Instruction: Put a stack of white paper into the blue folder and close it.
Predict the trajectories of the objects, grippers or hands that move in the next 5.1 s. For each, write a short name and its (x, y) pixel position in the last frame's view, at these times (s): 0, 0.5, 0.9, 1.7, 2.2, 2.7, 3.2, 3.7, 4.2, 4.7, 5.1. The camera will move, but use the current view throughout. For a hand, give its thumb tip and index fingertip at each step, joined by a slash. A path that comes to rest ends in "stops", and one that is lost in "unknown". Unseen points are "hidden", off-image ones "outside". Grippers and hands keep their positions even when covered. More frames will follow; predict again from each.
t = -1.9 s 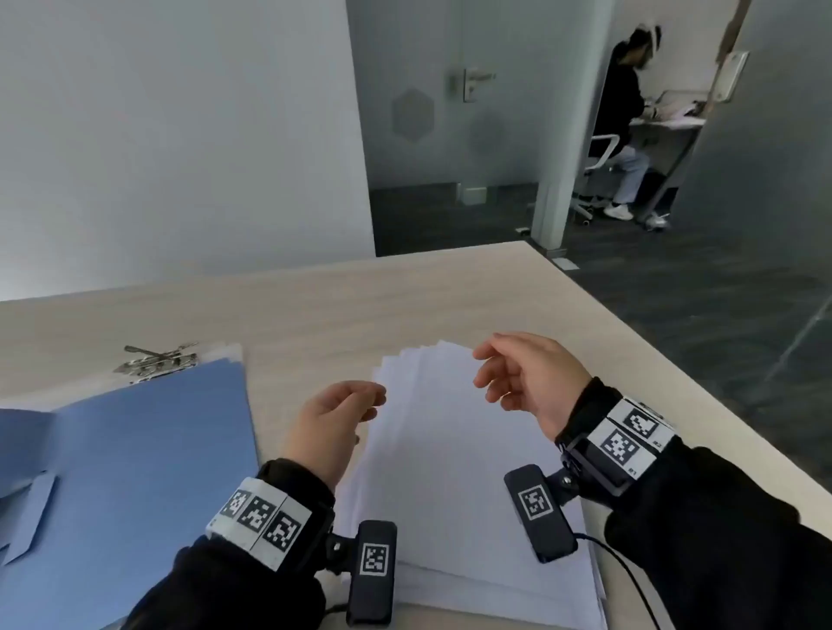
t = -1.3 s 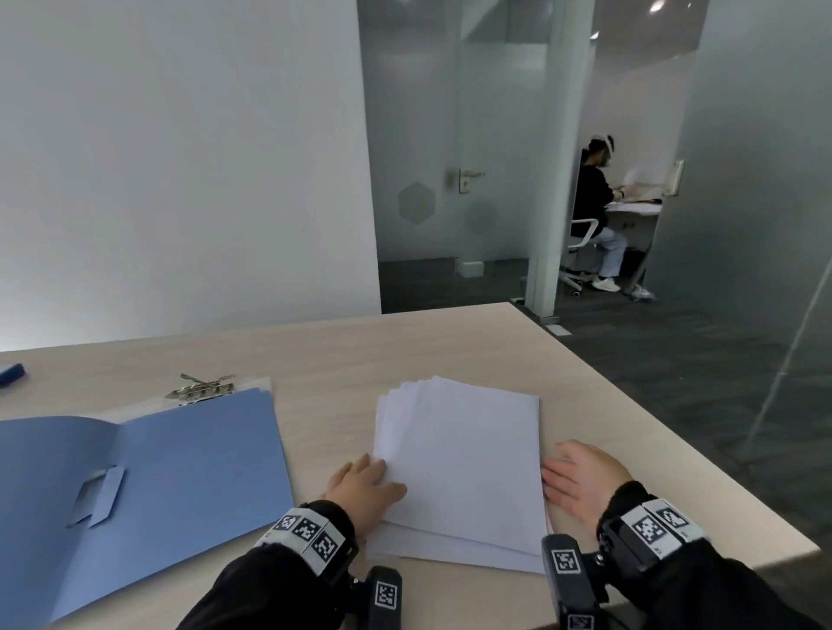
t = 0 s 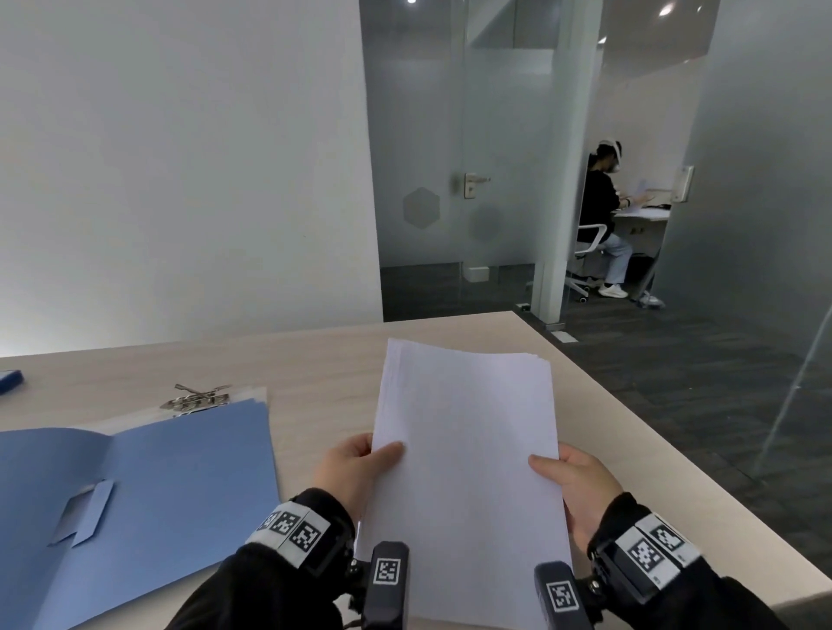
stack of white paper: (465, 481) (485, 488) (526, 462) (507, 419) (483, 413) (419, 387) (240, 450) (184, 476) (183, 476) (181, 485) (231, 534)
blue folder: (110, 507) (110, 507) (110, 507) (110, 507) (110, 507) (110, 507) (110, 507) (110, 507) (66, 490) (82, 466) (228, 467)
left hand: (405, 450)/(403, 459) (406, 453)/(407, 461) (399, 434)/(385, 415) (425, 415)/(432, 428) (395, 424)/(411, 421) (334, 418)/(349, 417) (46, 553)/(67, 549) outside outside (14, 584)/(47, 564) (72, 573)/(90, 539)
right hand: (530, 464)/(520, 457) (561, 466)/(551, 461) (589, 438)/(579, 439) (563, 419)/(549, 401) (532, 436)/(513, 405) (467, 418)/(454, 396) (293, 460)/(280, 466) (236, 481)/(230, 486) (231, 484)/(224, 486) (226, 484)/(221, 488) (233, 481)/(230, 479)

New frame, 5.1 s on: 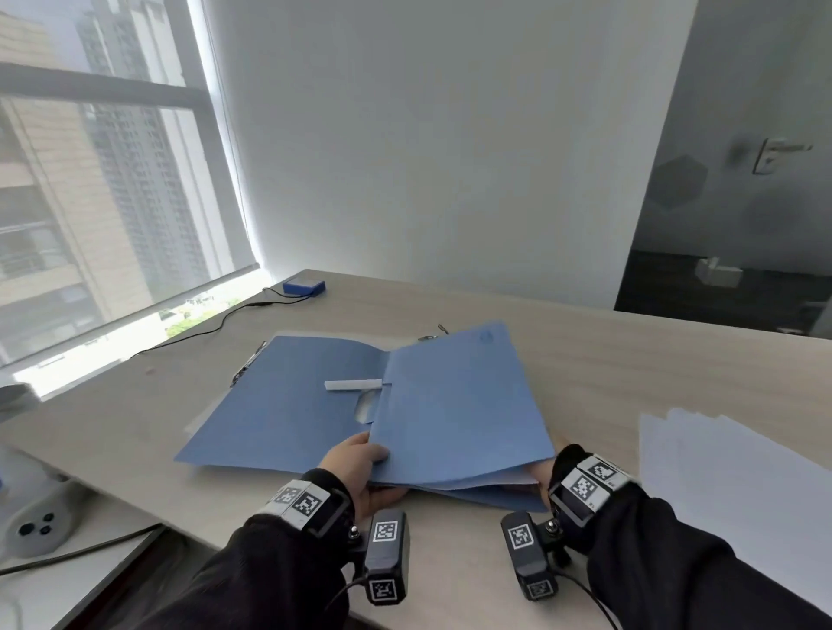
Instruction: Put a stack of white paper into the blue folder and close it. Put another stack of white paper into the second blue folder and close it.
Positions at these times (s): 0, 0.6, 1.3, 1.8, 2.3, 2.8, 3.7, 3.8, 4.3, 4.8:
blue folder: (458, 409) (464, 395) (492, 410) (534, 420) (571, 405) (609, 359) stops
stack of white paper: hidden hidden hidden (726, 575) (726, 575) (726, 575) (726, 575) (726, 575) (726, 575) (760, 590)
left hand: (387, 457)/(397, 436) (389, 454)/(396, 421) (400, 394)/(392, 413) (480, 426)/(483, 405) (516, 389)/(526, 384) (544, 428)/(558, 423) (654, 492)/(681, 485) (671, 504)/(673, 479) (714, 535)/(682, 480) (724, 546)/(701, 496)
right hand: (502, 434)/(492, 429) (536, 432)/(519, 414) (608, 442)/(584, 423) (657, 456)/(631, 430) (717, 458)/(696, 438) (681, 395)/(667, 379) outside outside outside outside

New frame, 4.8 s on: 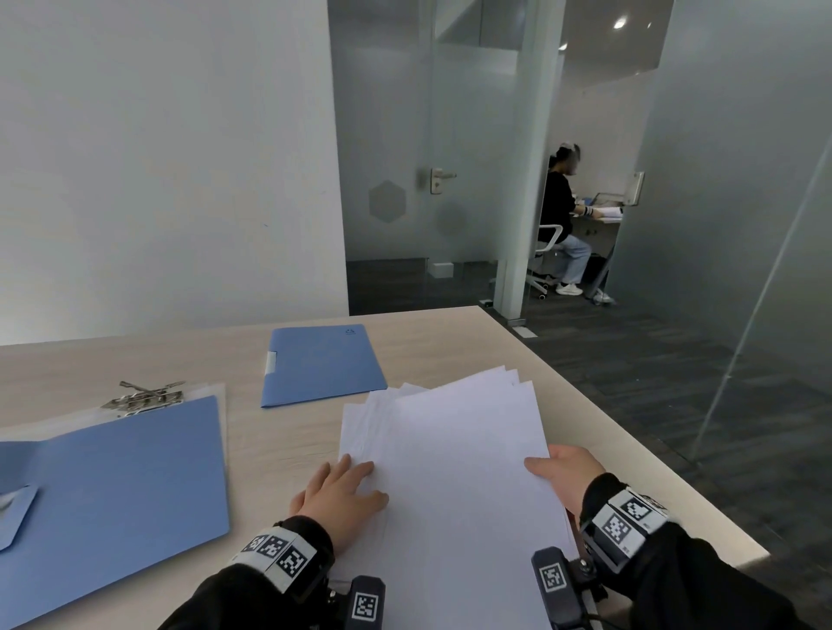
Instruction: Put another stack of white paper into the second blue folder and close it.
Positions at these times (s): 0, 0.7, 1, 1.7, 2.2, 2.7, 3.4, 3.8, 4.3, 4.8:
stack of white paper: (462, 500) (457, 387) (464, 413) (446, 396) (242, 455) (198, 453) (170, 479) (197, 482) hidden hidden
blue folder: (78, 507) (78, 507) (78, 507) (78, 507) (78, 507) (78, 507) outside outside (18, 529) (9, 478)
left hand: (384, 491)/(376, 458) (372, 362)/(387, 364) (390, 407)/(406, 403) (360, 418)/(377, 415) (72, 516)/(105, 503) outside outside outside outside outside
right hand: (524, 465)/(519, 468) (542, 355)/(527, 346) (530, 417)/(509, 397) (489, 425)/(471, 405) (264, 476)/(248, 468) (182, 479)/(205, 470) (151, 504)/(160, 501) (130, 502)/(150, 494) (195, 433)/(189, 480) (196, 478)/(189, 475)

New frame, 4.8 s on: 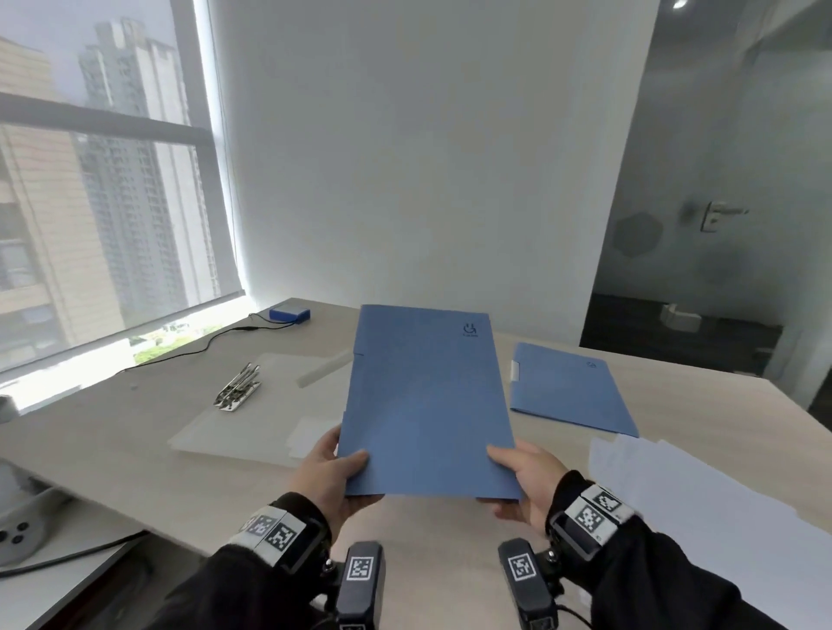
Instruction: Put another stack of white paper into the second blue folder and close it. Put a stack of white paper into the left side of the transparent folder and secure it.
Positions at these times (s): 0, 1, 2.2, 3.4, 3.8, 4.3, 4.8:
blue folder: (426, 400) (534, 444) (592, 378) (584, 389) stops
stack of white paper: (709, 520) (709, 520) (709, 520) (709, 520) (709, 520) (740, 608) (775, 508)
left hand: (365, 459)/(365, 425) (437, 424)/(433, 435) (505, 447)/(515, 447) (619, 513)/(623, 499) (643, 536)/(639, 506) (651, 544)/(637, 500) (668, 436)/(670, 430)
right hand: (488, 449)/(479, 443) (622, 469)/(602, 442) (665, 417)/(652, 404) outside outside outside outside

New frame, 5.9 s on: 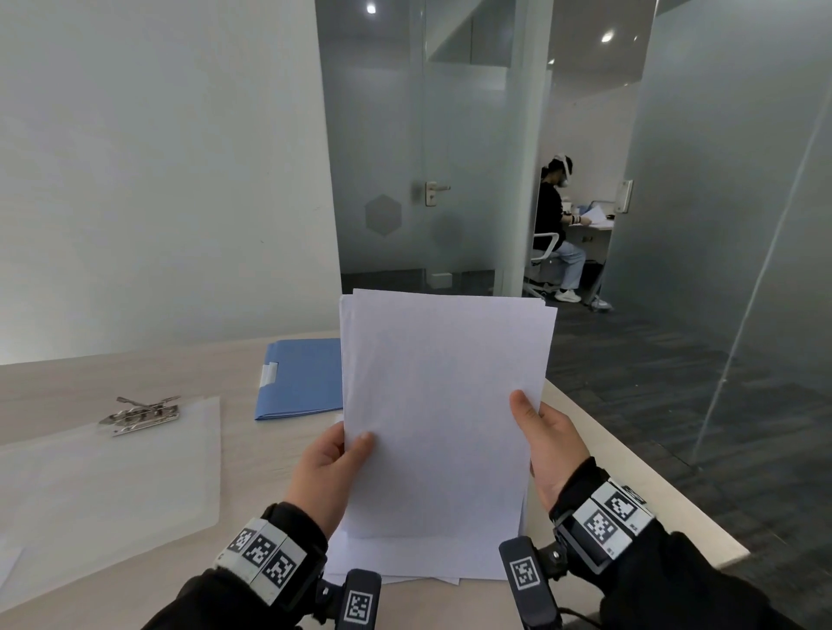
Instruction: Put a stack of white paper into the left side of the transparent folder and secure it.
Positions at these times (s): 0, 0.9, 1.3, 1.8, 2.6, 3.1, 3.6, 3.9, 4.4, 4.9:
stack of white paper: (442, 416) (411, 404) (289, 416) (207, 429) outside outside outside outside outside outside
transparent folder with metal clips: (91, 494) (91, 494) (91, 494) (91, 494) (36, 517) (19, 542) (60, 533) (65, 525) (87, 521) (93, 522)
left hand: (368, 436)/(379, 425) (343, 438)/(353, 434) (192, 439)/(217, 450) (22, 613)/(32, 581) outside outside outside outside outside outside
right hand: (512, 388)/(489, 401) (458, 412)/(449, 409) (346, 443)/(335, 446) (245, 454)/(236, 458) (29, 577)/(21, 577) outside (68, 595)/(39, 585) (69, 590)/(40, 579) (65, 587)/(45, 565) (66, 585)/(43, 565)

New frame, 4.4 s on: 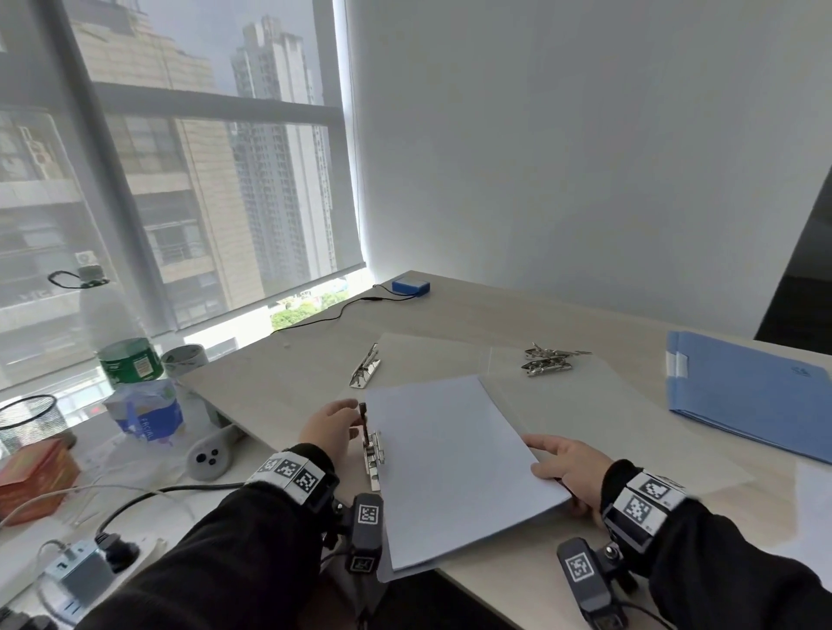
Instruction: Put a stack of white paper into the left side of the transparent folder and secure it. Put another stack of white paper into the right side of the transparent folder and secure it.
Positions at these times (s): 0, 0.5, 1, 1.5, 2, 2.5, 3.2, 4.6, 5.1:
stack of white paper: (451, 468) (452, 464) (453, 464) (449, 466) (520, 429) stops
transparent folder with metal clips: (553, 429) (546, 430) (546, 429) (548, 429) (518, 434) stops
stack of white paper: (813, 520) (813, 520) (813, 520) (813, 520) (813, 520) (813, 520) (813, 520) outside outside
left hand: (353, 420)/(362, 409) (368, 446)/(371, 437) (378, 471)/(364, 432) (374, 460)/(364, 437) (433, 445)/(444, 437) (725, 525)/(743, 527) outside outside outside
right hand: (537, 470)/(519, 443) (537, 468)/(519, 442) (534, 467)/(517, 440) (532, 471)/(513, 447) (500, 463)/(496, 459) outside outside outside outside

